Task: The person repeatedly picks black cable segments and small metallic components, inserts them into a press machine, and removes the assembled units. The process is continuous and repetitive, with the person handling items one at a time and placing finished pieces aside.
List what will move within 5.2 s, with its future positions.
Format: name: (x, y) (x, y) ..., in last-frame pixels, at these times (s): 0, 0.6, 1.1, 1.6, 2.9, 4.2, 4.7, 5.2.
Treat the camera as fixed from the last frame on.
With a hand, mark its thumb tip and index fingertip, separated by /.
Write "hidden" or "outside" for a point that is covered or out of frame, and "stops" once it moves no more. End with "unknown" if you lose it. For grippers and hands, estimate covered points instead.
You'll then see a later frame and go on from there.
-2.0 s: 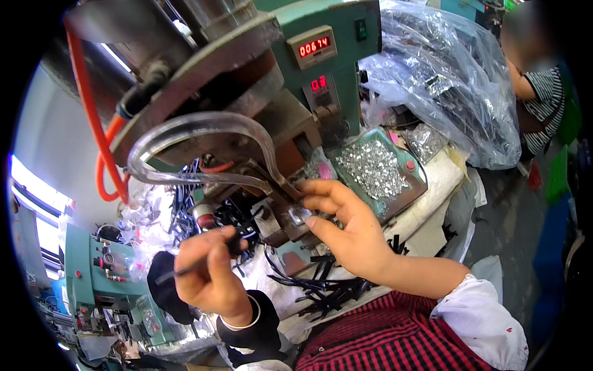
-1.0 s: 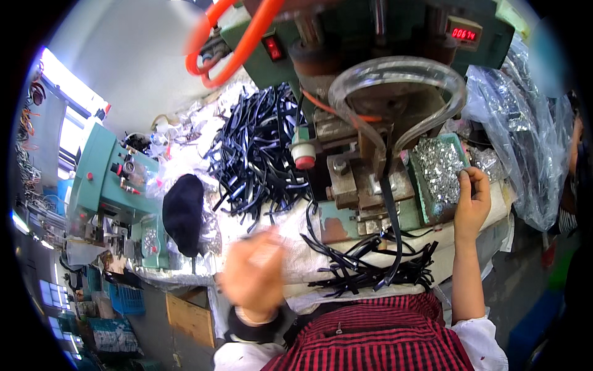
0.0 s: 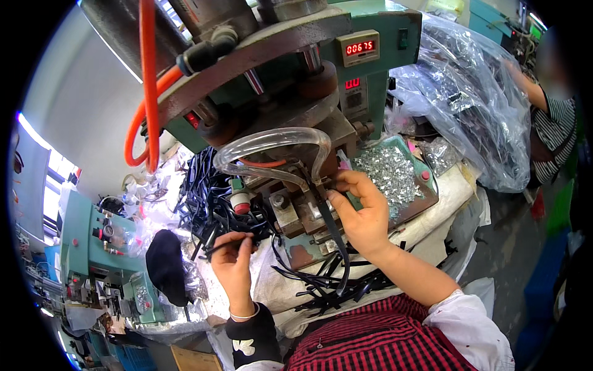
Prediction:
black plastic strip: (228, 245) (327, 240) (349, 234) (350, 239) hidden hidden hidden hidden
black plastic strip: hidden hidden hidden hidden (311, 250) (338, 243) (338, 243) hidden
small metal hinge: hidden hidden hidden hidden hidden hidden (381, 172) (319, 194)
left hand: (246, 238)/(241, 235) (339, 244)/(338, 242) (352, 235)/(351, 235) (216, 228)/(220, 219) (309, 260)/(317, 256) (235, 213)/(236, 207) (225, 211)/(224, 209) (222, 209)/(223, 202)
right hand: (331, 196)/(334, 180) (387, 189)/(390, 175) (407, 166)/(409, 161) (393, 170)/(395, 167) (374, 205)/(374, 182) (389, 169)/(388, 162) (385, 178)/(385, 169) (323, 199)/(331, 170)

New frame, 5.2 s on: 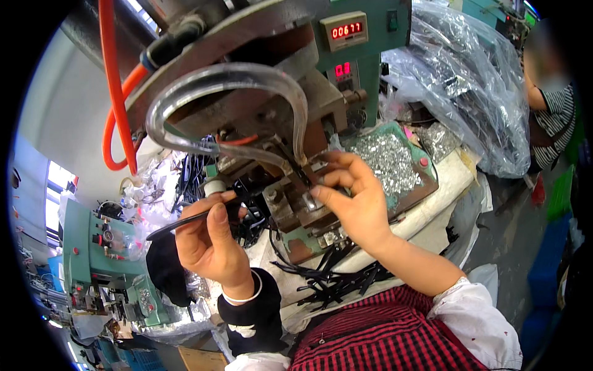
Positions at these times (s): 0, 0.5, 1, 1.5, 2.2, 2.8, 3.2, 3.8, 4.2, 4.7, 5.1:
black plastic strip: (193, 218) (281, 272) (336, 234) (336, 235) (336, 235) hidden hidden hidden hidden hidden hidden
black plastic strip: hidden hidden hidden hidden (204, 229) (225, 228) (227, 241) (291, 247) (334, 237) stops
small metal hinge: hidden hidden hidden (381, 164) (323, 181) (313, 180) (321, 187) hidden hidden hidden hidden
left hand: (210, 207)/(212, 201) (289, 247)/(287, 245) (341, 231)/(343, 230) (212, 219)/(210, 214) (211, 208)/(210, 201) (226, 220)/(222, 212) (210, 237)/(205, 229) (295, 242)/(296, 243) (338, 228)/(342, 230) (303, 264)/(306, 254) (212, 216)/(200, 222)
right hand: (314, 192)/(322, 161) (397, 184)/(398, 167) (400, 156)/(402, 152) (385, 168)/(385, 160) (333, 185)/(334, 170) (318, 186)/(321, 164) (326, 189)/(327, 180) (367, 216)/(358, 179) (389, 170)/(393, 168) (393, 152)/(393, 146) (377, 149)/(376, 144)

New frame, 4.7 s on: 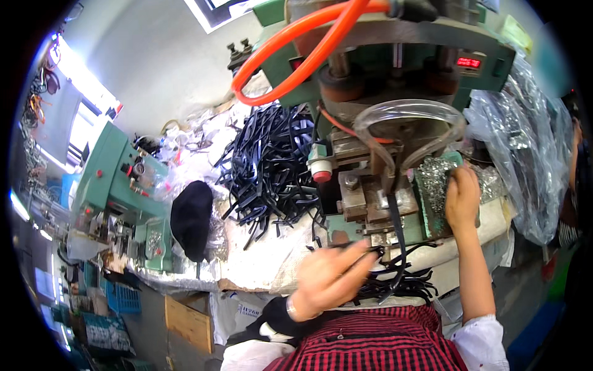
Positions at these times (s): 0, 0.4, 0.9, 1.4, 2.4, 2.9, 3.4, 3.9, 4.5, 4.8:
black plastic strip: hidden hidden (269, 211) (302, 239) (398, 234) (400, 237) (400, 237) hidden hidden hidden
black plastic strip: hidden hidden hidden hidden hidden hidden (249, 201) (293, 181) (293, 177) (340, 246)
small metal hinge: hidden (435, 164) (407, 187) (387, 184) hidden hidden hidden hidden hidden hidden
small metal hinge: hidden hidden hidden hidden hidden (449, 189) (407, 194) (386, 185) (382, 185) hidden
left hand: (353, 256)/(362, 247) (261, 183)/(247, 185) (276, 209)/(273, 198) (313, 222)/(320, 201) (389, 251)/(403, 245) (280, 230)/(285, 223) (269, 199)/(270, 187) (312, 177)/(316, 166) (295, 172)/(297, 165) (349, 227)/(355, 221)
right hand: (453, 179)/(455, 173) (442, 171)/(443, 166) (414, 197)/(417, 184) (388, 206)/(400, 173) (438, 193)/(441, 187) (453, 194)/(453, 189) (419, 204)/(419, 192) (388, 191)/(396, 169) (387, 189)/(394, 166) (409, 210)/(415, 180)

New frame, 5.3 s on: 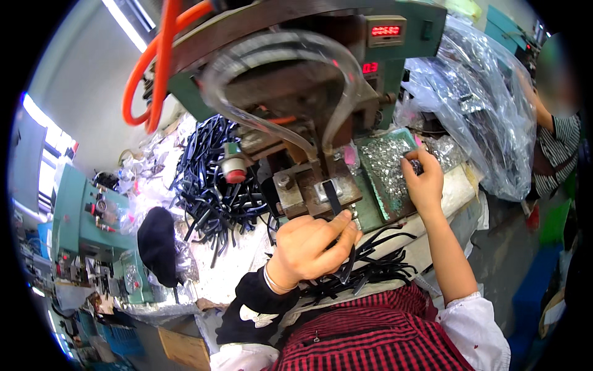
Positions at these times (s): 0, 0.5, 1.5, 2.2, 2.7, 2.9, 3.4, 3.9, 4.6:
black plastic strip: hidden hidden (240, 229) (347, 230) (343, 229) (342, 228) (342, 228) (342, 228) hidden
black plastic strip: hidden hidden hidden hidden hidden hidden hidden (217, 201) (317, 246)
small metal hinge: hidden hidden hidden hidden hidden hidden (396, 165) (337, 172) hidden
left hand: (354, 230)/(352, 226) (254, 227)/(248, 222) (256, 235)/(244, 218) (357, 241)/(359, 234) (359, 236)/(359, 229) (314, 258)/(320, 249) (212, 208)/(206, 212) (218, 198)/(220, 198) (332, 233)/(326, 229)
right hand: (406, 160)/(411, 159) (423, 153)/(420, 145) (335, 179)/(340, 152) (404, 182)/(411, 169) (407, 161)/(407, 157) (411, 165)/(409, 159) (401, 170)/(400, 163) (347, 178)/(347, 161) (373, 187)/(372, 162)

